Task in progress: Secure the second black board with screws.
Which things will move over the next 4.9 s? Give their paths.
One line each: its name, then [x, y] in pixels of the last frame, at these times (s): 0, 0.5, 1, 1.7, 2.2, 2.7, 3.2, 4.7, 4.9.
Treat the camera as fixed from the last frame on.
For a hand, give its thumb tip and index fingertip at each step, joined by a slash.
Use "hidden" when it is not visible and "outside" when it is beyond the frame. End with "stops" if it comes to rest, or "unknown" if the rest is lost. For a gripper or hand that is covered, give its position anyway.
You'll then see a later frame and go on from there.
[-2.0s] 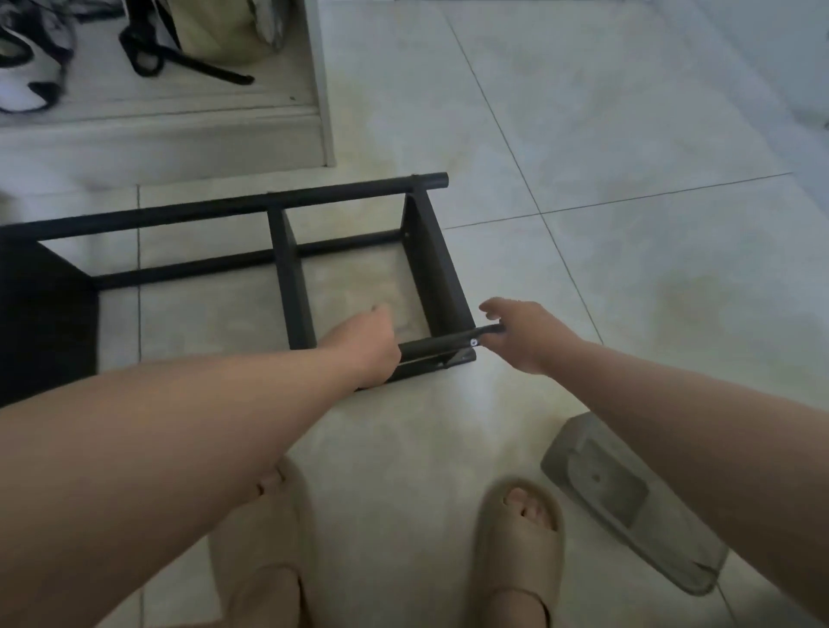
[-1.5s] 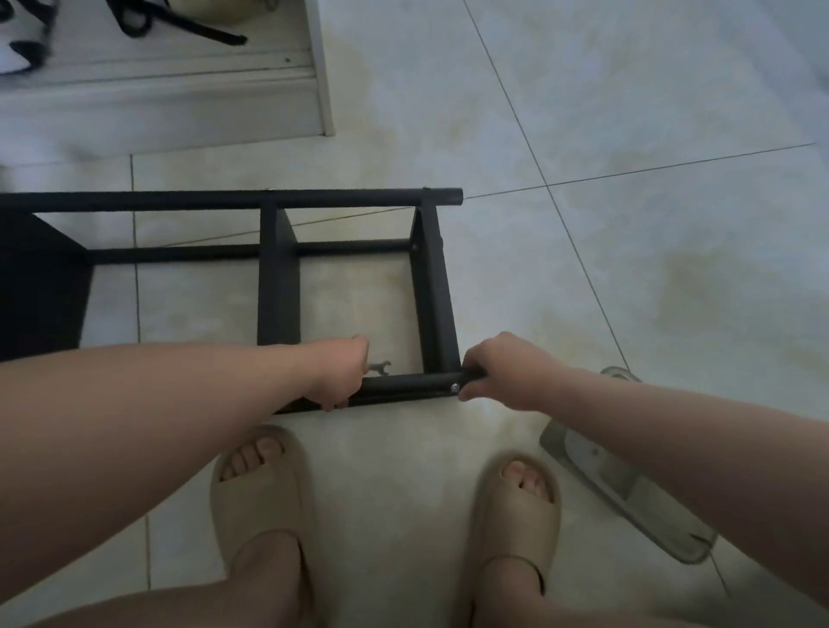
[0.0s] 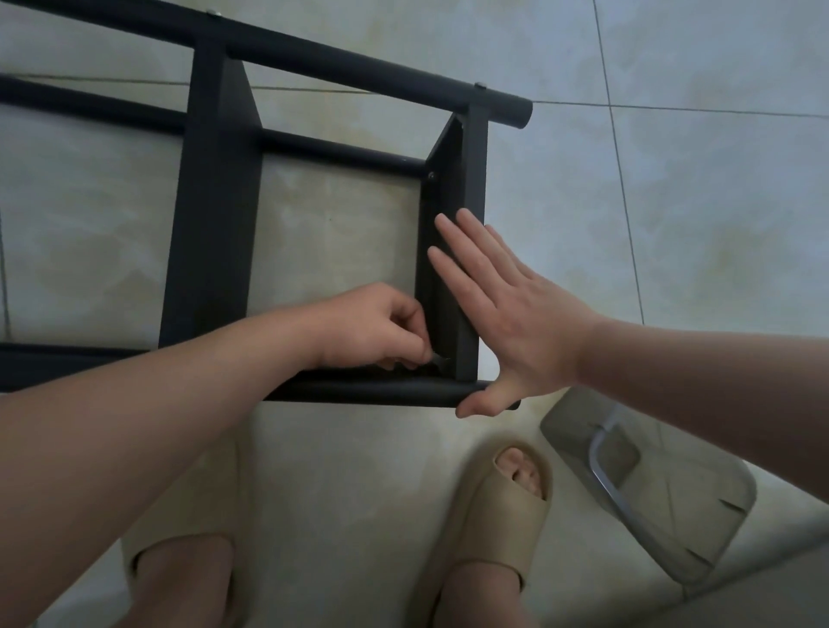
small silver wrench: [433, 357] [441, 335] [444, 320] [444, 336] [437, 339] [441, 327] [440, 331] stops
left hand: [424, 357]/[423, 356] [439, 326]/[438, 332] [442, 313]/[446, 319] [441, 327]/[445, 331] [430, 335]/[433, 343] [434, 325]/[442, 329] [437, 323]/[439, 327] [438, 320]/[437, 332] [432, 324]/[430, 337]

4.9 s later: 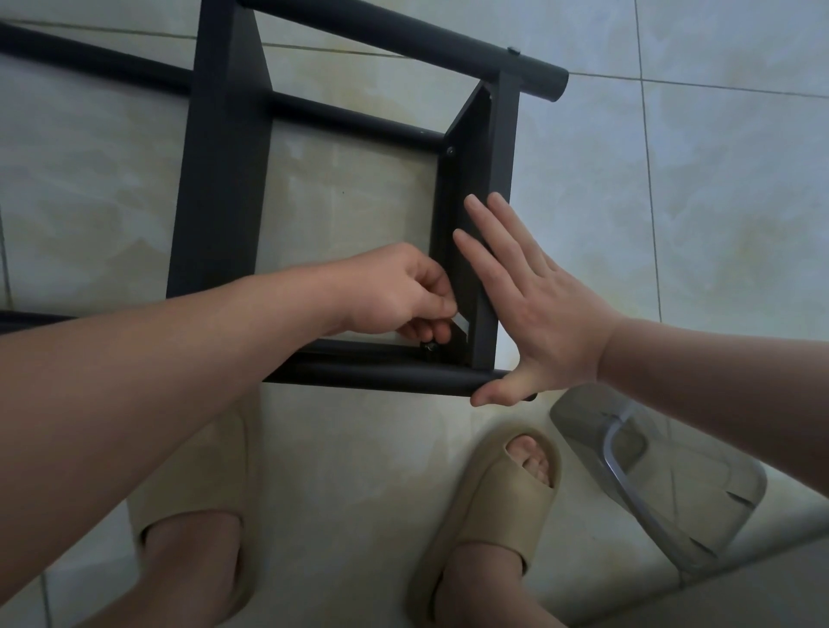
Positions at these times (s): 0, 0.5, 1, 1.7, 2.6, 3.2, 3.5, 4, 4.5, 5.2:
small silver wrench: [456, 317] [450, 331] [449, 346] [461, 326] [462, 308] [462, 312] [459, 315] [453, 323] [451, 339] [447, 332]
left hand: [451, 306]/[450, 320] [440, 327]/[438, 340] [444, 354]/[434, 358] [459, 320]/[461, 320] [464, 305]/[462, 305] [454, 306]/[461, 315] [446, 308]/[453, 319] [442, 319]/[446, 328] [442, 343]/[443, 352] [441, 330]/[446, 328]

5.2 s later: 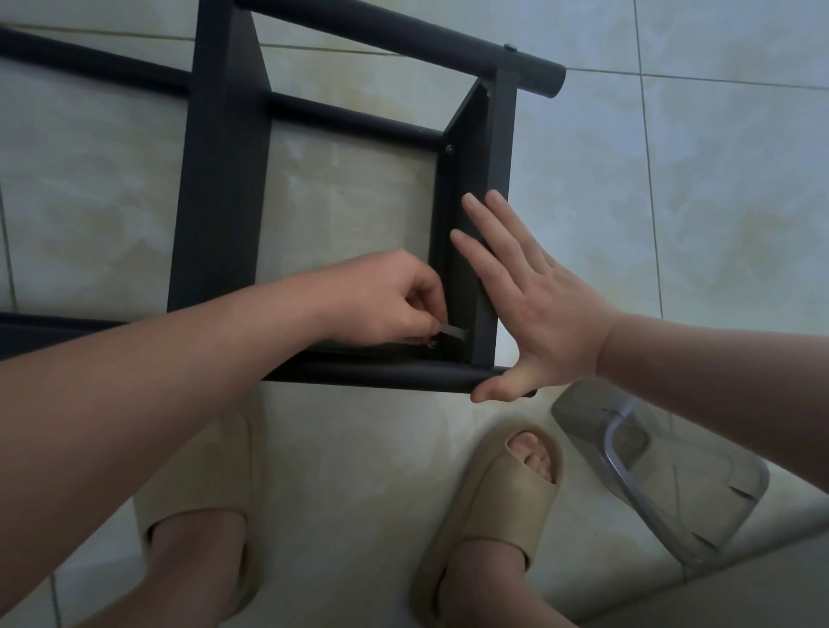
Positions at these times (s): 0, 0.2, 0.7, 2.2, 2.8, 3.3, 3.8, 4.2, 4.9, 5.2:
small silver wrench: [447, 329] [462, 324] [461, 300] [455, 313] [450, 329] [449, 342] [456, 324] [460, 309] stops
left hand: [441, 327]/[446, 325] [459, 320]/[461, 320] [465, 290]/[460, 297] [444, 307]/[449, 318] [436, 327]/[439, 337] [444, 350]/[436, 359] [452, 312]/[457, 317] [466, 299]/[463, 305] stops

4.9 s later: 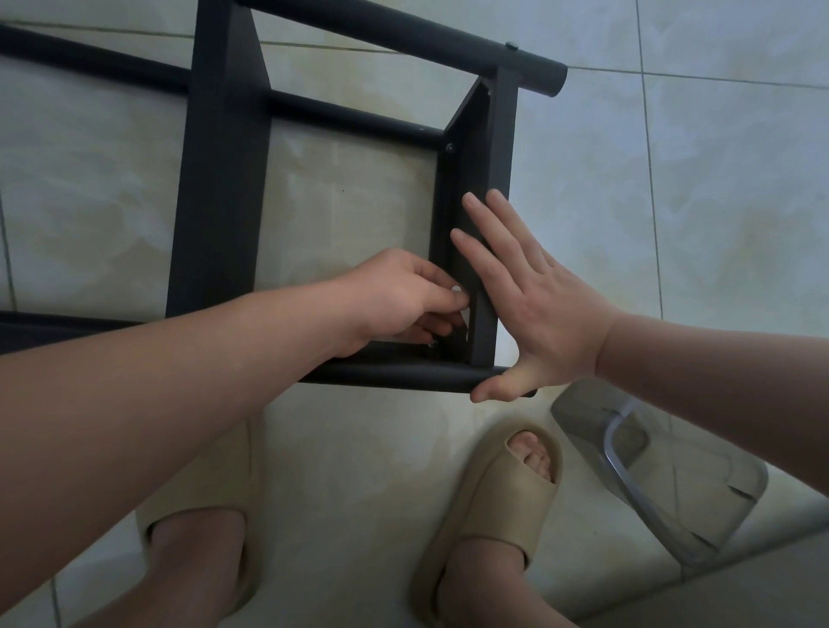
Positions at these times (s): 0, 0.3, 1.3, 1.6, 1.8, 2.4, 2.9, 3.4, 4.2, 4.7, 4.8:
small silver wrench: [462, 304] [462, 303] [452, 320] [451, 326] [449, 334] [445, 331] [462, 309] [464, 300] [459, 309] [455, 316] [454, 318]
left hand: [469, 294]/[466, 303] [468, 294]/[465, 303] [443, 311]/[444, 323] [438, 322]/[442, 334] [439, 334]/[440, 345] [441, 336]/[450, 331] [465, 304]/[462, 306] [470, 292]/[467, 301] [457, 300]/[457, 311] [445, 308]/[449, 319] [443, 310]/[447, 321]

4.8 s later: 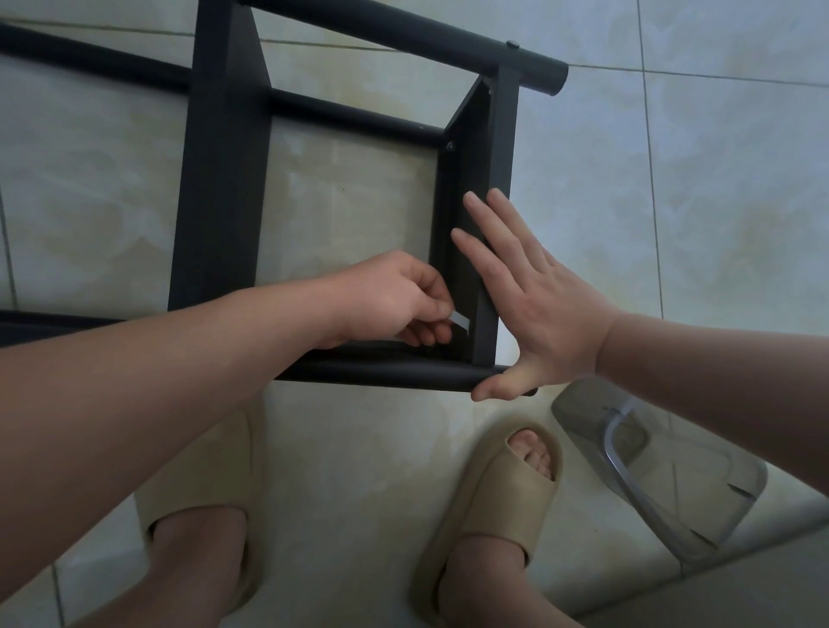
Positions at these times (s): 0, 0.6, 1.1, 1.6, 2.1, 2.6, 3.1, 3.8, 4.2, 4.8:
black three-tier shelf rack: [223, 184] [223, 185] [223, 184] [209, 188] [224, 186] [160, 227] [15, 587] outside outside outside
small silver wrench: [455, 317] [451, 332] [453, 343] [408, 133] outside outside [345, 520] outside outside outside
left hand: [443, 309]/[448, 320] [440, 336]/[443, 344] [446, 350]/[440, 361] [387, 129]/[382, 150] outside outside [240, 563]/[268, 526] outside outside outside
right hand: [454, 379]/[461, 223] [453, 378]/[461, 224] [453, 379]/[458, 226] [461, 238]/[476, 143] [462, 130]/[485, 28] [579, 193]/[624, 122] outside outside outside outside

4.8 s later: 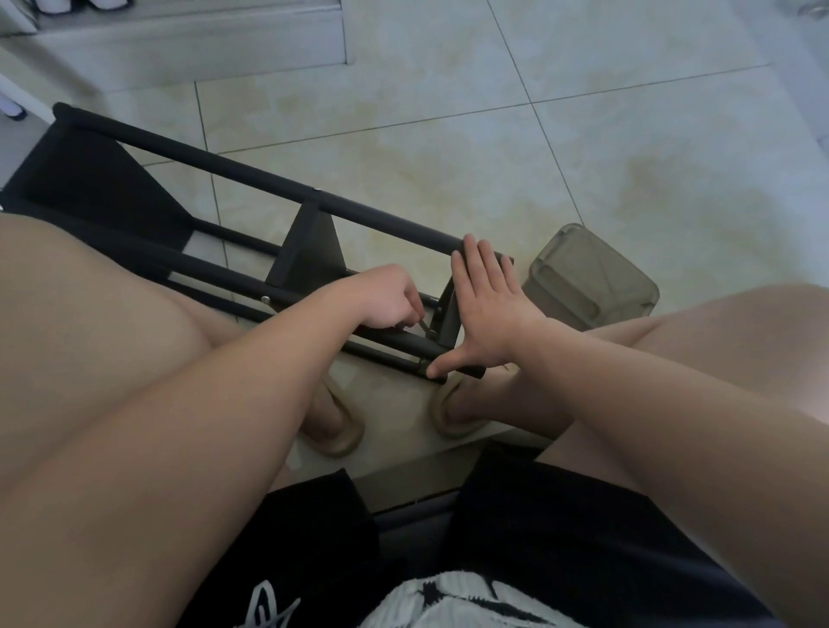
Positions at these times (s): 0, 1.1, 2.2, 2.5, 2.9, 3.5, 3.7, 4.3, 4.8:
small silver wrench: [422, 325] [442, 306] [438, 315] [441, 311] [438, 312] [434, 318] [432, 321] stops
left hand: [411, 317]/[423, 321] [443, 295]/[441, 300] [439, 305]/[440, 318] [440, 298]/[441, 306] [437, 301]/[437, 311] [428, 309]/[431, 319] [425, 314]/[428, 326] [419, 325]/[422, 331] [417, 320]/[423, 324]

